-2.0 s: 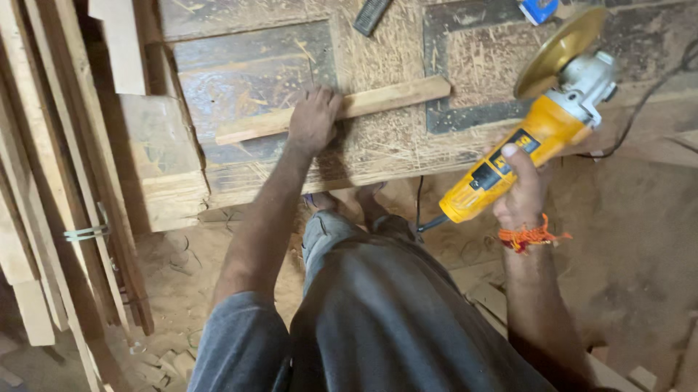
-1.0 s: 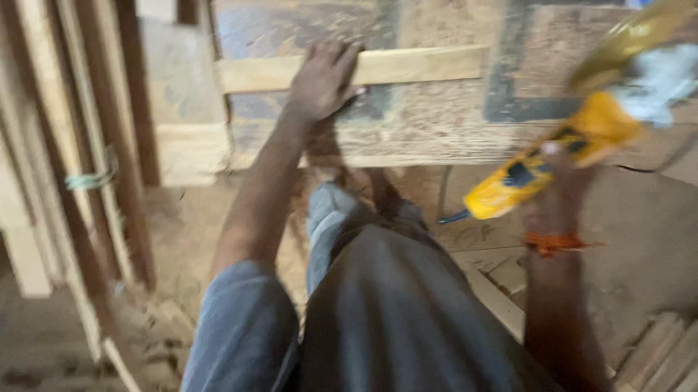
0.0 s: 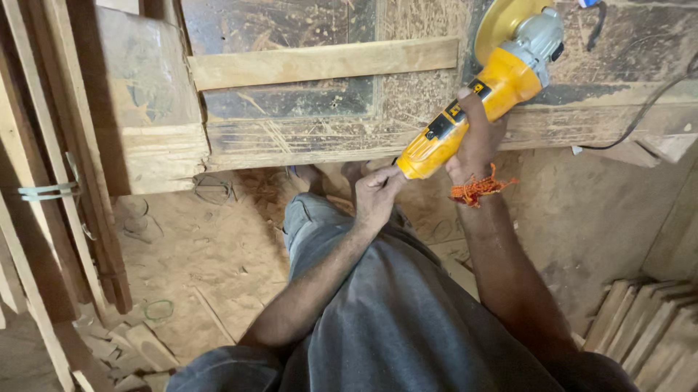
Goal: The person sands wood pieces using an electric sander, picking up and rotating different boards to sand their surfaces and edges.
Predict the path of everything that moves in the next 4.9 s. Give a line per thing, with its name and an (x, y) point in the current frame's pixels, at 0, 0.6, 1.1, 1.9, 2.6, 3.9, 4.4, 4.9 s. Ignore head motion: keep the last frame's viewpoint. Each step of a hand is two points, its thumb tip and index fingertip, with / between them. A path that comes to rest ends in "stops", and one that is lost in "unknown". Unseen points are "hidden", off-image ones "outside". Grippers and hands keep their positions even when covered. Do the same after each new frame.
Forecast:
yellow electric disc sander: (491, 93) (445, 111) (433, 110) (395, 119) (321, 110) (288, 121) (326, 123) (368, 123)
left hand: (404, 176)/(406, 167) (426, 193)/(428, 137) (433, 184)/(430, 139) (401, 195)/(398, 154) (349, 185)/(345, 154) (326, 189)/(323, 162) (352, 192)/(349, 167) (378, 194)/(378, 164)
right hand: (464, 95)/(481, 86) (417, 123)/(442, 104) (405, 125)/(417, 108) (372, 112)/(420, 81) (295, 83)/(314, 42) (253, 96)/(264, 51) (299, 95)/(319, 53) (351, 93)/(379, 56)

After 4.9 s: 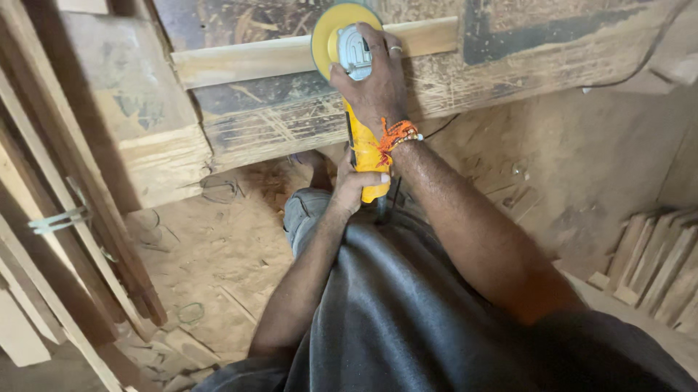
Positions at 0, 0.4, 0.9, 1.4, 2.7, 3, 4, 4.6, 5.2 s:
yellow electric disc sander: (360, 102) (394, 94) (411, 86) (496, 56) (387, 107) (441, 76) (428, 74) (343, 121) (296, 152)
narrow wooden strip: (316, 53) (316, 53) (316, 53) (316, 53) (322, 67) (325, 71) (327, 80) (334, 69) (334, 69)
left hand: (383, 177)/(377, 145) (408, 169)/(403, 139) (420, 168)/(417, 137) (415, 150)/(431, 88) (260, 150)/(224, 116) (263, 152)/(227, 118) (263, 151)/(228, 114) (250, 207)/(168, 188) (251, 213)/(168, 200)
right hand: (337, 72)/(361, 25) (376, 57)/(407, 15) (389, 51)/(446, 4) (465, 80)/(481, 62) (380, 137)/(404, 95) (422, 100)/(440, 66) (413, 96)/(433, 55) (340, 150)/(350, 106) (300, 182)/(307, 129)

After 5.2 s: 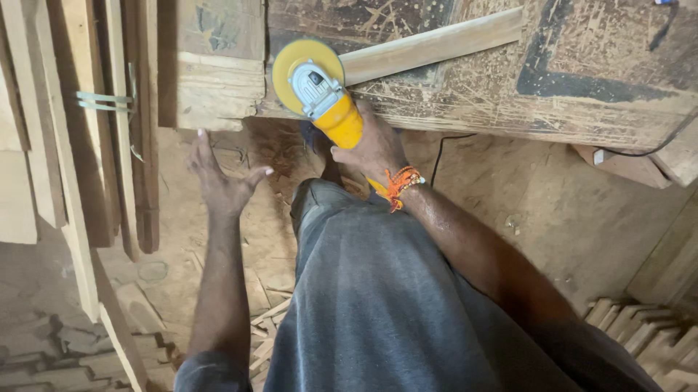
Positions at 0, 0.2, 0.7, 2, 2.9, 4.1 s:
yellow electric disc sander: (339, 122) (362, 123) (432, 113) (467, 111) (381, 115) (349, 120)
narrow wooden strip: (395, 58) (395, 58) (388, 54) (410, 54) (402, 48) (391, 50)
left hand: (272, 173)/(202, 132) (283, 142)/(230, 81) (282, 106)/(265, 68) (296, 85)/(285, 70) (293, 83)/(285, 61) (289, 85)/(282, 65)
right hand: (335, 151)/(356, 105) (355, 152)/(379, 106) (417, 137)/(443, 100) (441, 137)/(474, 100) (365, 142)/(393, 105) (340, 150)/(367, 107)

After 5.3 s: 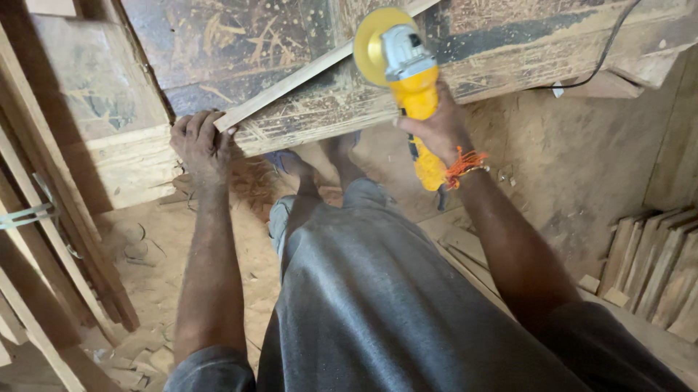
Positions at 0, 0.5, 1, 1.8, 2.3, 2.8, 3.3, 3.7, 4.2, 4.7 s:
yellow electric disc sander: (414, 96) (443, 77) (323, 125) (465, 63) (505, 48) (530, 40) outside outside outside outside
narrow wooden strip: (327, 61) (329, 63) (326, 59) (376, 28) outside hidden hidden hidden hidden hidden
left hand: (234, 129)/(219, 114) (236, 132)/(220, 116) (241, 124)/(224, 107) (253, 125)/(223, 97) (300, 79)/(268, 52) outside (421, 58)/outside (481, 40)/outside (544, 10)/outside outside
right hand: (398, 120)/(417, 80) (432, 90)/(447, 63) (311, 163)/(325, 116) (476, 72)/(490, 37) (560, 33)/(575, 7) outside outside outside outside outside

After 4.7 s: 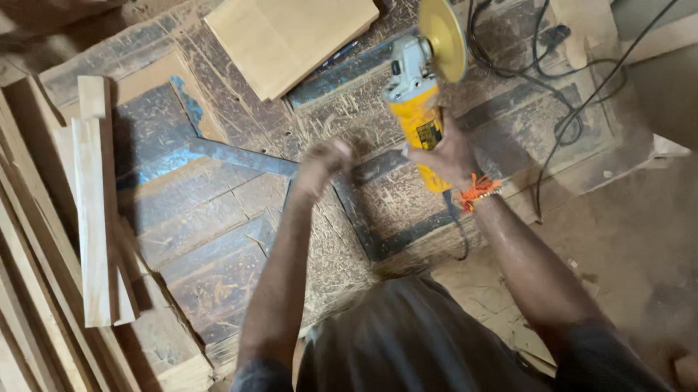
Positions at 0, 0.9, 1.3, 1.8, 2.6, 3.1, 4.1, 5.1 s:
yellow electric disc sander: (421, 109) (435, 119) (423, 114) (428, 108) (428, 108) (428, 108) (415, 144) (369, 269)
wide rectangular wooden board: (292, 35) (276, 16) (220, 71) (267, 276) (298, 299) (234, 344) (256, 349) (256, 349)
left hand: (346, 156)/(347, 150) (241, 63)/(252, 61) (201, 141)/(206, 137) (256, 347)/(247, 327) (292, 351)/(300, 349) (245, 390)/(250, 388) (292, 356)/(279, 358) (354, 367)/(333, 347)
right hand: (407, 148)/(425, 105) (420, 132)/(456, 103) (415, 136)/(448, 101) (389, 199)/(393, 185) (336, 269)/(343, 255) (279, 308)/(282, 286) (412, 182)/(434, 153) (332, 334)/(341, 313)

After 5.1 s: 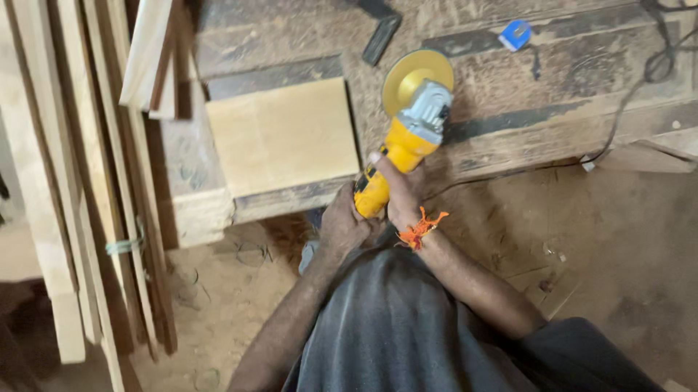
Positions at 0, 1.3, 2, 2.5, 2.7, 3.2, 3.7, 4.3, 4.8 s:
yellow electric disc sander: (408, 139) (349, 164) (315, 182) (269, 204) (305, 199) (363, 166) (296, 165) (304, 144) (366, 140)
left hand: (372, 210)/(357, 182) (340, 243)/(334, 222) (308, 242)/(310, 226) (277, 256)/(278, 239) (306, 256)/(308, 239) (337, 226)/(342, 206) (287, 215)/(291, 201) (291, 191)/(294, 175) (344, 191)/(346, 174)
right hand: (376, 157)/(391, 144) (300, 194)/(312, 181) (260, 193)/(275, 154) (211, 211)/(211, 179) (254, 200)/(255, 168) (318, 149)/(323, 124) (237, 153)/(238, 122) (244, 123)/(255, 100) (317, 112)/(328, 87)

